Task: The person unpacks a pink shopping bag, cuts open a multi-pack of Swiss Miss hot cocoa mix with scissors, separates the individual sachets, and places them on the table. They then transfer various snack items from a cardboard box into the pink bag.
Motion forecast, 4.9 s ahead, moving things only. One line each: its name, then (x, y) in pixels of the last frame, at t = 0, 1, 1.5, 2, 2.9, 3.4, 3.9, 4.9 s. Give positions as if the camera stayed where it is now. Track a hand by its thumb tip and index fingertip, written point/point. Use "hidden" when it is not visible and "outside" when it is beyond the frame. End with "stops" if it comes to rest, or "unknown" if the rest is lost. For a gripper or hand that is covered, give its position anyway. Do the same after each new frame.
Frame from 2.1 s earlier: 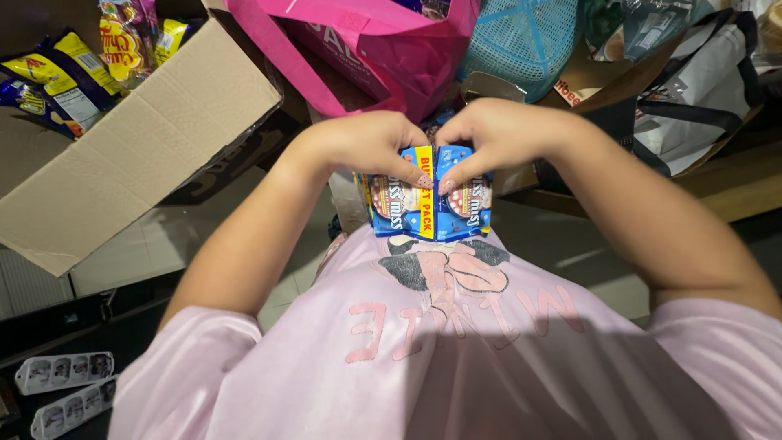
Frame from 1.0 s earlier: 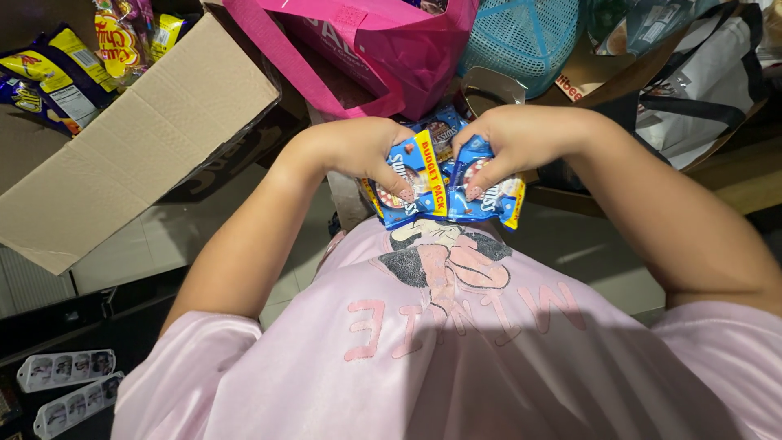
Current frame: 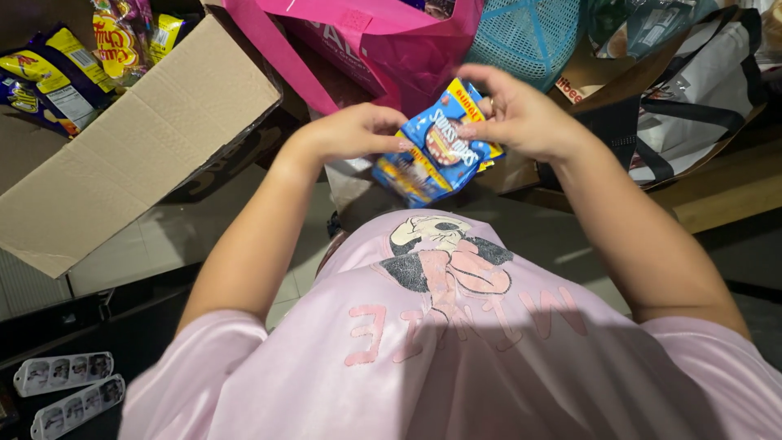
blue Swiss Miss sachet pack: (434, 149) (434, 185) (436, 194) (429, 184) (396, 165) (385, 151) (419, 144) (430, 177)
single blue Swiss Miss sachet: hidden hidden hidden hidden (491, 172) (472, 124) (485, 202) hidden
left hand: (404, 148)/(412, 143) (423, 150)/(429, 146) (424, 191)/(427, 177) (433, 171)/(430, 164) (401, 174)/(406, 155) (394, 159)/(389, 133) (395, 147)/(403, 132) (430, 157)/(436, 150)
right hand: (464, 132)/(455, 76) (442, 156)/(441, 153) (451, 175)/(454, 168) (456, 176)/(455, 167) (485, 176)/(485, 167) (473, 113)/(488, 68) (473, 115)/(471, 110) (446, 160)/(447, 156)

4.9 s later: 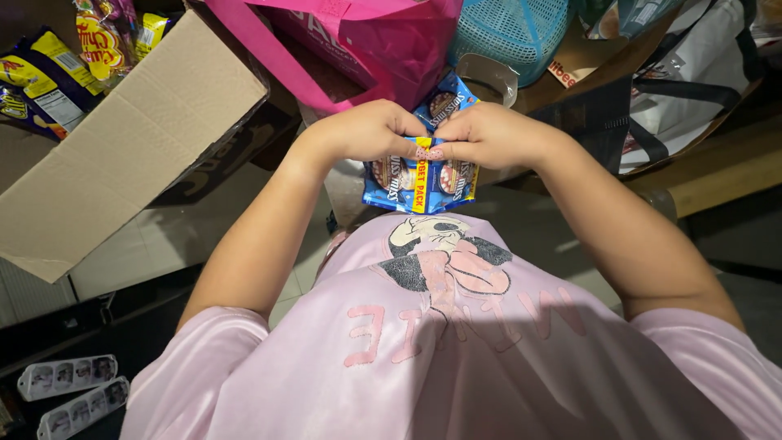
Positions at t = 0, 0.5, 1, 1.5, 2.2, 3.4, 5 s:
blue Swiss Miss sachet pack: (422, 177) (419, 181) (423, 188) (422, 192) (419, 192) (403, 162) (258, 80)
left hand: (421, 157)/(427, 150) (420, 149)/(424, 150) (413, 183)/(413, 167) (414, 182)/(411, 167) (408, 205)/(422, 171) (393, 157)/(380, 125) unknown
right hand: (438, 160)/(439, 157) (433, 154)/(440, 152) (449, 182)/(456, 176) (445, 185)/(445, 176) (459, 212)/(469, 204) (455, 154)/(477, 134) (424, 236)/(434, 234)

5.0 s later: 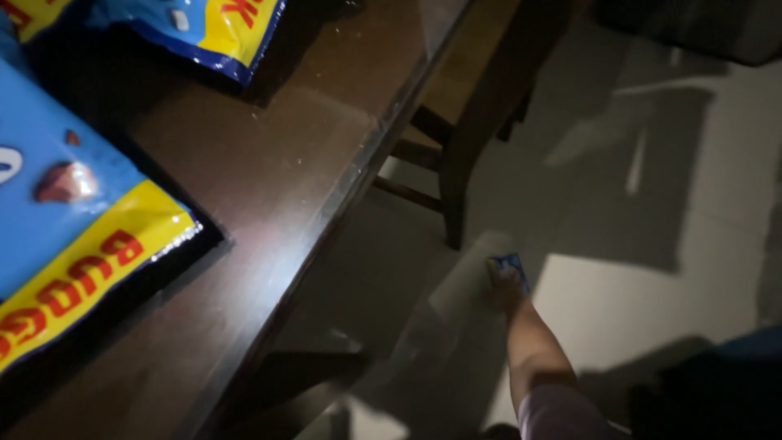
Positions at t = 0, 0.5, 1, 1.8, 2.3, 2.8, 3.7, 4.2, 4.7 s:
blue Swiss Miss sachet pack: (67, 220) hidden outside outside outside outside outside hidden hidden
single blue Swiss Miss sachet: (511, 271) (479, 325) (509, 335) outside outside hidden hidden hidden hidden
right hand: (483, 277)/(496, 263) (439, 326)/(443, 318) (482, 330)/(487, 315) outside outside/(566, 382) outside unknown

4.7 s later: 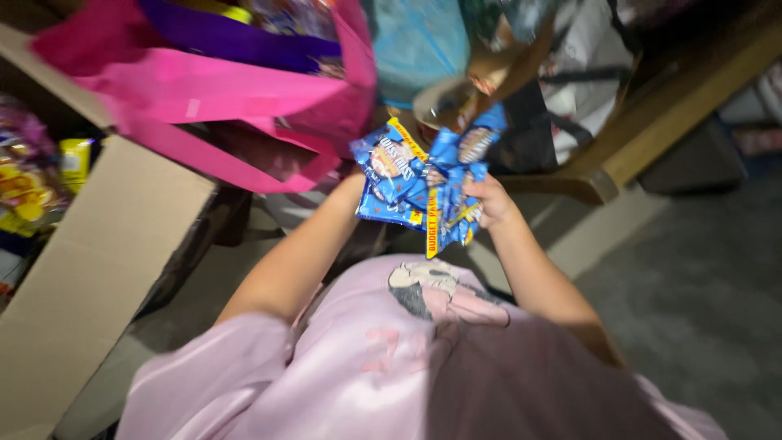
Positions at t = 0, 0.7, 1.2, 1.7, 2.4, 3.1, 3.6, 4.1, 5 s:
blue Swiss Miss sachet pack: (440, 177) (497, 4) outside outside outside outside (246, 11) (218, 20) outside
pink shopping bag: (232, 92) (232, 92) (232, 92) (312, 28) (341, 49) hidden hidden hidden (293, 43)
left hand: (414, 139)/(419, 130) (396, 222)/(410, 227) outside outside outside unknown
right hand: (469, 188)/(444, 166) (529, 34)/outside outside outside outside outside outside (257, 31)/outside outside

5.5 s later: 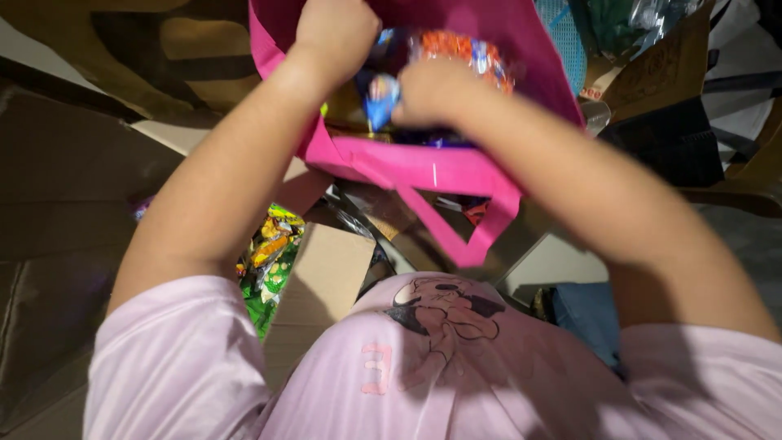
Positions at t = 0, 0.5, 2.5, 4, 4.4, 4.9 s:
blue Swiss Miss sachet pack: (382, 92) (377, 59) stops
pink shopping bag: (422, 116) (435, 160) stops
Chupa Chups and Milkita candy bags: (158, 194) (158, 194) (158, 194) (316, 144) (349, 148) (365, 176)
orange candy bag: hidden hidden (195, 279) hidden (274, 229) (181, 243)
right hand: (401, 115)/(416, 88) (582, 81)/(577, 77) unknown

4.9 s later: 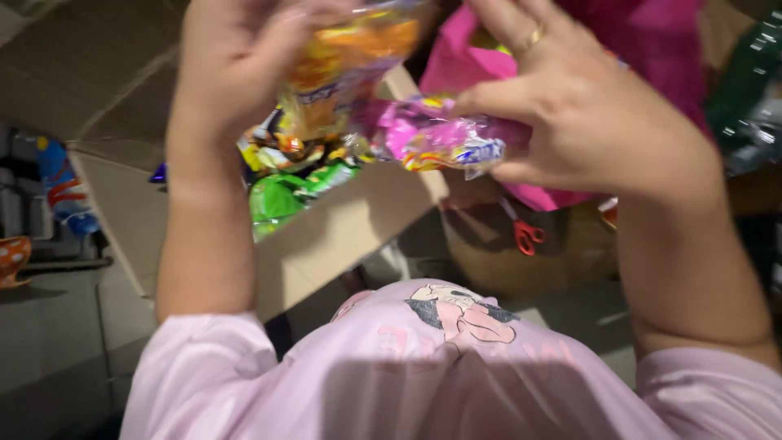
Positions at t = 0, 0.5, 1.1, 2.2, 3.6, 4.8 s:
pink shopping bag: (586, 79) (540, 117) (592, 135) (588, 126) (593, 119) (576, 104)
Chupa Chups and Milkita candy bags: (440, 134) (727, 68) (669, 77) (701, 148) (683, 146) (611, 149)
orange candy bag: (348, 64) outside hidden (696, 77) (685, 82) (563, 101)
left hand: (300, 18)/(324, 15) (512, 50)/(488, 25) (463, 121)/(472, 115) (462, 103)/(482, 34) (649, 85)/(679, 55) (493, 152)/(494, 148)
right hand: (494, 161)/(458, 106) (680, 157)/(679, 105) (689, 140)/(688, 84) (752, 186)/(772, 126) (710, 169)/(724, 122) (660, 67)/(704, 41)

